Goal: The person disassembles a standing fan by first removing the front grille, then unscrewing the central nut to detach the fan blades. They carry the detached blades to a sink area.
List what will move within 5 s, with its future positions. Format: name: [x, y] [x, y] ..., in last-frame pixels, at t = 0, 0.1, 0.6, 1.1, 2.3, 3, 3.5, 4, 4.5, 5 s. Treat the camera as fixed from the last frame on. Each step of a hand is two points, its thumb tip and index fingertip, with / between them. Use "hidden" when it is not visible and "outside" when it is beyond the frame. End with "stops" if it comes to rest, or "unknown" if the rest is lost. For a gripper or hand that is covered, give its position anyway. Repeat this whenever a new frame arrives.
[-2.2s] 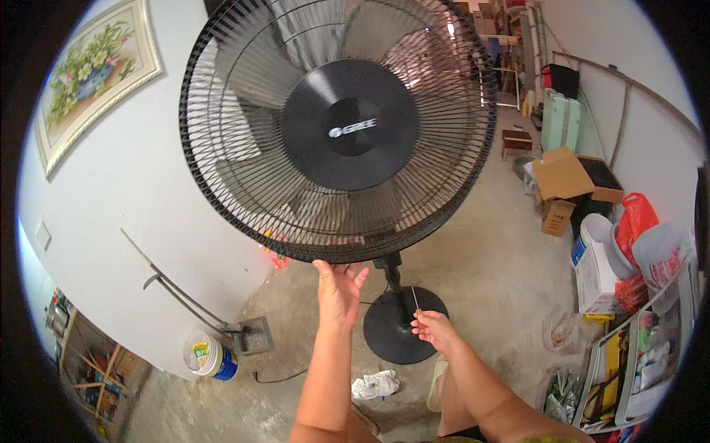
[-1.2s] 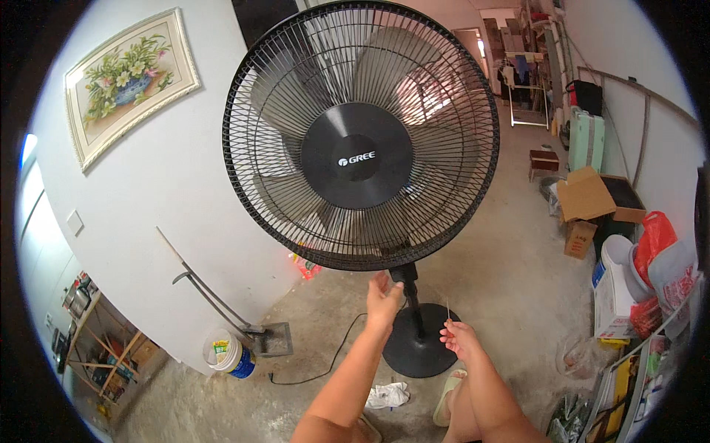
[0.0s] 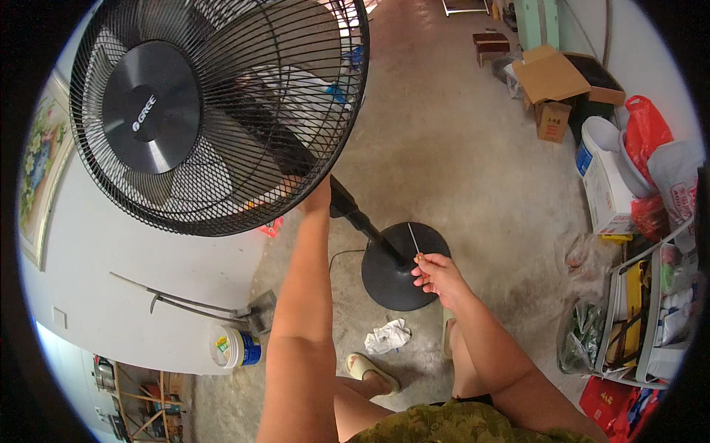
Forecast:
black standing fan: [216, 124] [214, 128] [195, 135] [197, 136] [204, 149] [270, 166] [280, 182] [287, 179] stops
small screwdriver with orange handle: [419, 253] [417, 253] [404, 260] [399, 263] [383, 274] [373, 288] [359, 302] [358, 307] stops
left hand: [316, 167]/[307, 173] [322, 168]/[309, 168] [312, 192]/[295, 172] [308, 190]/[299, 169] [317, 192]/[305, 185] [318, 205]/[306, 192] [270, 199]/[279, 193] [247, 178]/[250, 179] [245, 177]/[238, 177] [250, 178]/[241, 176]
right hand: [419, 256]/[415, 263] [417, 257]/[413, 264] [406, 265]/[402, 271] [399, 270]/[395, 273] [386, 284]/[383, 284] [377, 296]/[374, 295] [363, 311]/[360, 309] [362, 319]/[359, 314] stops

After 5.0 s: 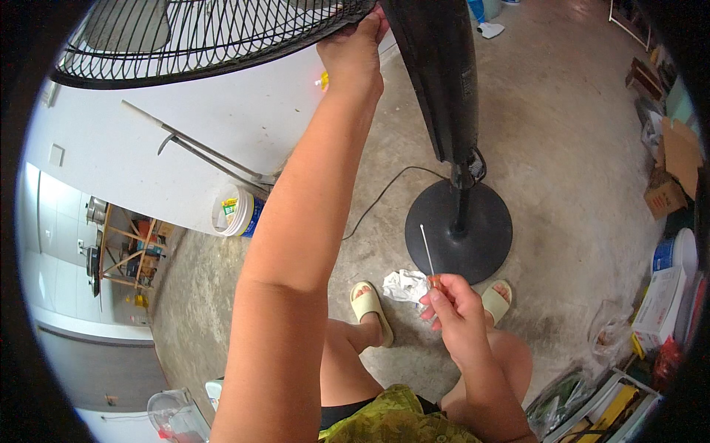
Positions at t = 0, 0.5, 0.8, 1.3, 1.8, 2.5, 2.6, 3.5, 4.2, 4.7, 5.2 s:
black standing fan: [430, 44] [430, 43] [432, 46] [431, 49] [428, 40] [417, 14] [418, 13] [399, 16] [399, 19] outside hidden
small screwdriver with orange handle: [433, 274] [431, 274] [432, 275] [429, 275] [434, 276] [437, 272] [438, 272] [439, 274] [442, 274] [458, 261] [467, 251]
left hand: [374, 18]/[360, 10] [376, 14]/[363, 5] [376, 16]/[366, 6] [373, 25]/[361, 12] [358, 30]/[350, 19] [350, 28]/[347, 31] [355, 27]/[346, 27] [331, 34]/[310, 29] [336, 39]/[322, 30] [273, 68]/[231, 42] [143, 60]/[139, 42]
right hand: [432, 292]/[430, 285] [431, 291]/[429, 284] [432, 293]/[430, 286] [431, 294]/[428, 286] [435, 293]/[432, 286] [436, 290]/[433, 282] [438, 291]/[434, 283] [437, 293]/[435, 282] [441, 292]/[439, 283] [457, 277]/[454, 268] [464, 267]/[463, 256]

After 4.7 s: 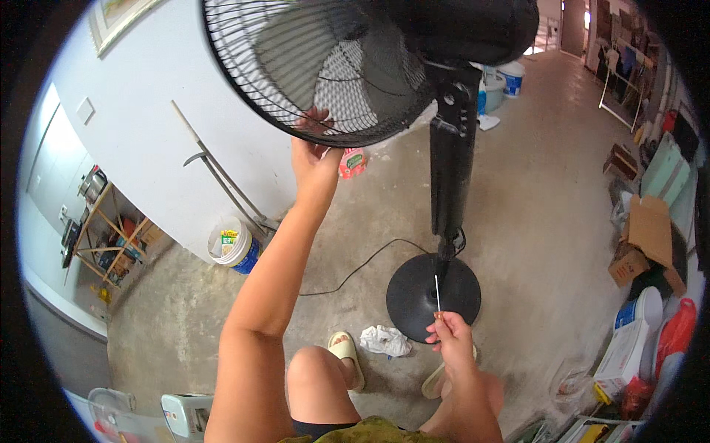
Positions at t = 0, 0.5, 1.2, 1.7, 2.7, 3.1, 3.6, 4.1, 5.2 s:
black standing fan: [427, 61] [402, 33] [398, 35] [361, 50] outside outside outside outside outside
small screwdriver with orange handle: [438, 310] [444, 305] [456, 311] [425, 345] [423, 104] outside outside outside outside
left hand: [340, 143]/[314, 108] [275, 101]/[260, 77] [215, 70]/[230, 56] [199, 116]/[203, 109] [253, 18]/outside [251, 8]/outside outside [237, 5]/outside [308, 172]/[330, 159]
right hand: [437, 321]/[434, 316] [442, 317]/[440, 309] [443, 315]/[436, 326] [412, 343]/[407, 343] unknown

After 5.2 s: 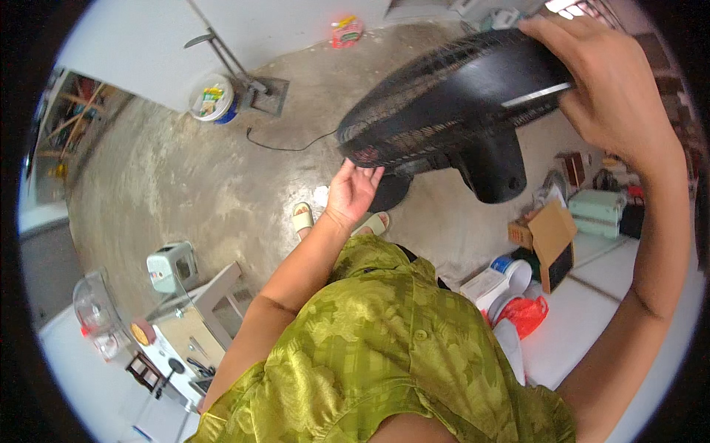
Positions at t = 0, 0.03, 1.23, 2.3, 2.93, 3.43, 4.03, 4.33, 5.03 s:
black standing fan: [457, 116] [458, 115] [450, 119] [449, 121] [450, 123] [434, 122] [451, 103] [441, 94] [438, 97]
small screwdriver with orange handle: [552, 91] [552, 92] [547, 104] [546, 101] [541, 120] [522, 135] [464, 110] [576, 62] [569, 52]
left hand: [350, 155]/[364, 145] [351, 155]/[365, 146] [340, 143]/[372, 135] [348, 141]/[365, 140] [345, 144]/[360, 138] [335, 142]/[345, 134] [325, 143]/[335, 146] [324, 140]/[335, 139] [304, 147]/[311, 143]
right hand: [584, 82]/[545, 32] [583, 79]/[539, 26] [523, 110]/[535, 28] [511, 108]/[549, 44] [524, 118]/[554, 55] [515, 144]/[534, 64] [477, 109]/[510, 62] [561, 57]/[562, 32] [559, 48]/[545, 30]

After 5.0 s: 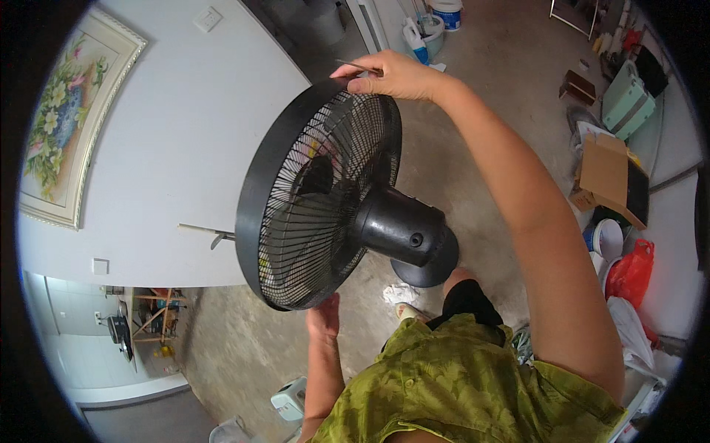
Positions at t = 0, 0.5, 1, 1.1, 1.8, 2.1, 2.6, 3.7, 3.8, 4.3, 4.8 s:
black standing fan: [344, 208] [335, 219] [348, 184] [345, 180] [336, 163] [329, 159] [329, 153] [341, 170] [341, 175] [334, 207] [349, 204]
small screwdriver with orange handle: [366, 70] [381, 95] [372, 107] [372, 108] [384, 109] [369, 109] [368, 103] [321, 106] [320, 110] [308, 101] [283, 112]
left hand: [308, 291]/[317, 282] [255, 313]/[225, 305] [267, 250]/[217, 256] [271, 244]/[219, 252] [293, 202]/[238, 259] [344, 176]/[278, 183] [326, 185]/[268, 172] [293, 174]/[255, 184] [290, 175]/[248, 182] [351, 203]/[343, 250] [390, 152]/[381, 157]
right hand: [344, 91]/[338, 81] [373, 104]/[357, 102] [375, 122]/[358, 118] [378, 124]/[359, 119] [399, 118]/[365, 118] [393, 118]/[349, 120] [387, 113]/[338, 122] [329, 122]/[285, 131] [325, 121]/[283, 131] [317, 112]/[279, 122] [304, 127]/[254, 142]

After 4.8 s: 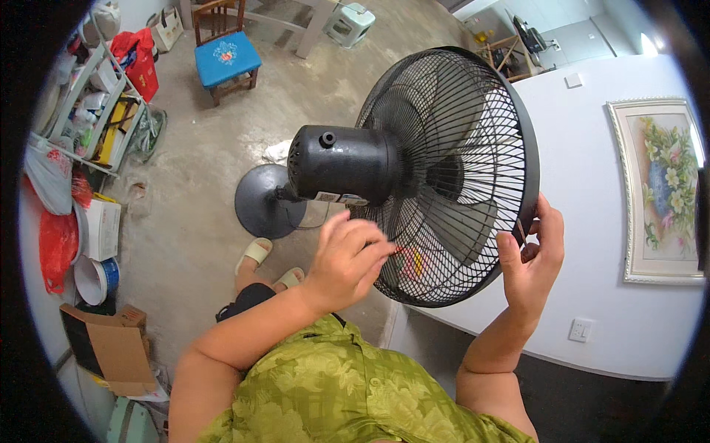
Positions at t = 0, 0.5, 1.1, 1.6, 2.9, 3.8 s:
black standing fan: [413, 173] [410, 177] [414, 186] [413, 179] [423, 183] [422, 189]
small screwdriver with orange handle: [522, 234] [549, 251] [543, 254] [558, 146] [552, 150] [551, 153]
left hand: [377, 261]/[387, 250] [355, 260]/[362, 265] [350, 232]/[389, 233] [353, 234]/[389, 240] [370, 244]/[378, 240] [369, 243]/[386, 245]
right hand: [497, 229]/[532, 193] [532, 240]/[548, 207] [523, 248]/[541, 216] [528, 143]/[535, 139] [535, 164]/[536, 157] [531, 162]/[540, 110]

